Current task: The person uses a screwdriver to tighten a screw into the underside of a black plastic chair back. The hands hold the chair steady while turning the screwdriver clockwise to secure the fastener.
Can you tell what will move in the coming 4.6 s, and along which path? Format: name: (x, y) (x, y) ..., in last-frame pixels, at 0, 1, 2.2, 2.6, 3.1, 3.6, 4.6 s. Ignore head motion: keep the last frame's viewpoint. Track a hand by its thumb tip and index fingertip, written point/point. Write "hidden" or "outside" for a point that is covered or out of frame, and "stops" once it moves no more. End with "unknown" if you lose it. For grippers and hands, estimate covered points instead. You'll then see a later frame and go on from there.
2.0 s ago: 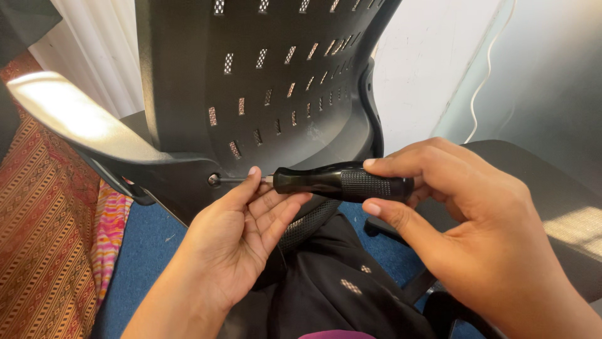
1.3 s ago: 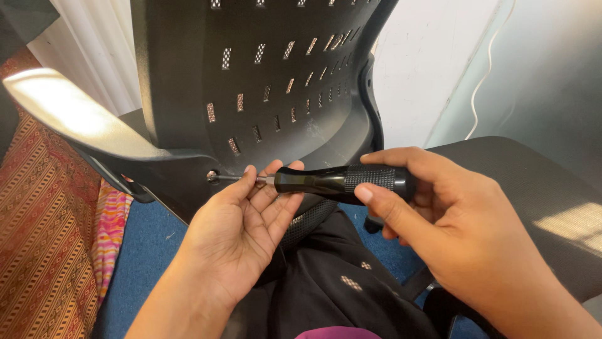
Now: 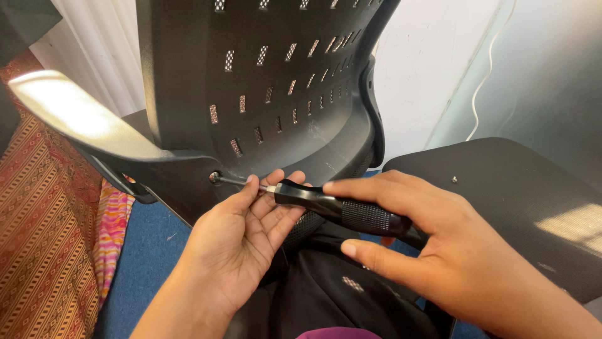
left hand: (248, 173)/(278, 177) (240, 171)/(272, 174) (238, 168)/(266, 171) (236, 170)/(263, 170) (235, 172)/(264, 171) (235, 171)/(266, 171) (234, 171)/(259, 166)
right hand: (356, 248)/(339, 192) (360, 218)/(352, 184) (362, 221)/(359, 184) (366, 244)/(337, 218) (363, 222)/(362, 193) (376, 244)/(340, 228) (350, 250)/(323, 213)

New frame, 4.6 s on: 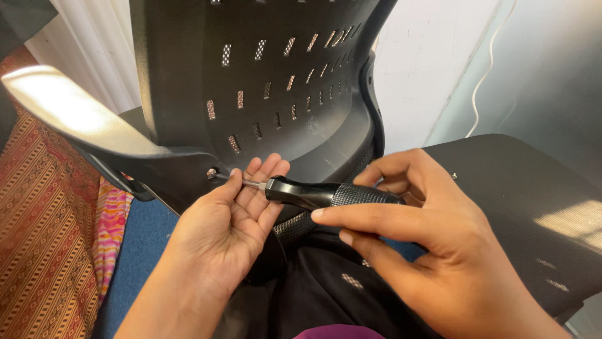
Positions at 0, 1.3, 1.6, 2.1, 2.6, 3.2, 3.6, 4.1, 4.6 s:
black-handled screwdriver: (318, 196) (320, 185) (319, 186) (320, 199) (324, 199) (322, 205) (320, 210) (321, 205) (321, 215)
left hand: (232, 168)/(257, 163) (246, 165)/(274, 166) (243, 168)/(273, 167) (241, 168)/(272, 167) (246, 168)/(276, 170) (242, 168)/(273, 170) (251, 174)/(281, 180) (247, 170)/(278, 171) (258, 176)/(287, 181)
right hand: (348, 247)/(321, 210) (373, 191)/(375, 175) (366, 221)/(357, 172) (367, 218)/(350, 174) (359, 235)/(347, 194) (375, 201)/(362, 226) (350, 250)/(339, 195) (379, 197)/(357, 234) (349, 259)/(342, 200)

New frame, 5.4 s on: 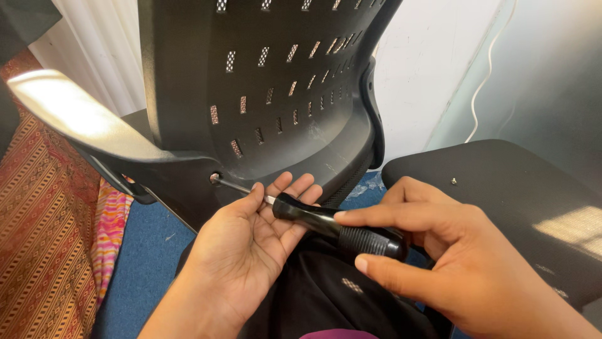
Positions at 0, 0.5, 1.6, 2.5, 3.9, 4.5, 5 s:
black-handled screwdriver: (321, 221) (319, 216) (326, 203) (324, 212) (326, 204) (328, 195) (327, 193)
left hand: (252, 180)/(290, 180) (247, 174)/(288, 172) (255, 174)/(287, 177) (253, 177)/(286, 177) (263, 176)/(289, 176) stops
right hand: (366, 268)/(355, 220) (375, 208)/(346, 233) (367, 226)/(361, 195) (386, 208)/(361, 215) (367, 237)/(365, 179) (374, 215)/(372, 184) (379, 194)/(377, 157)

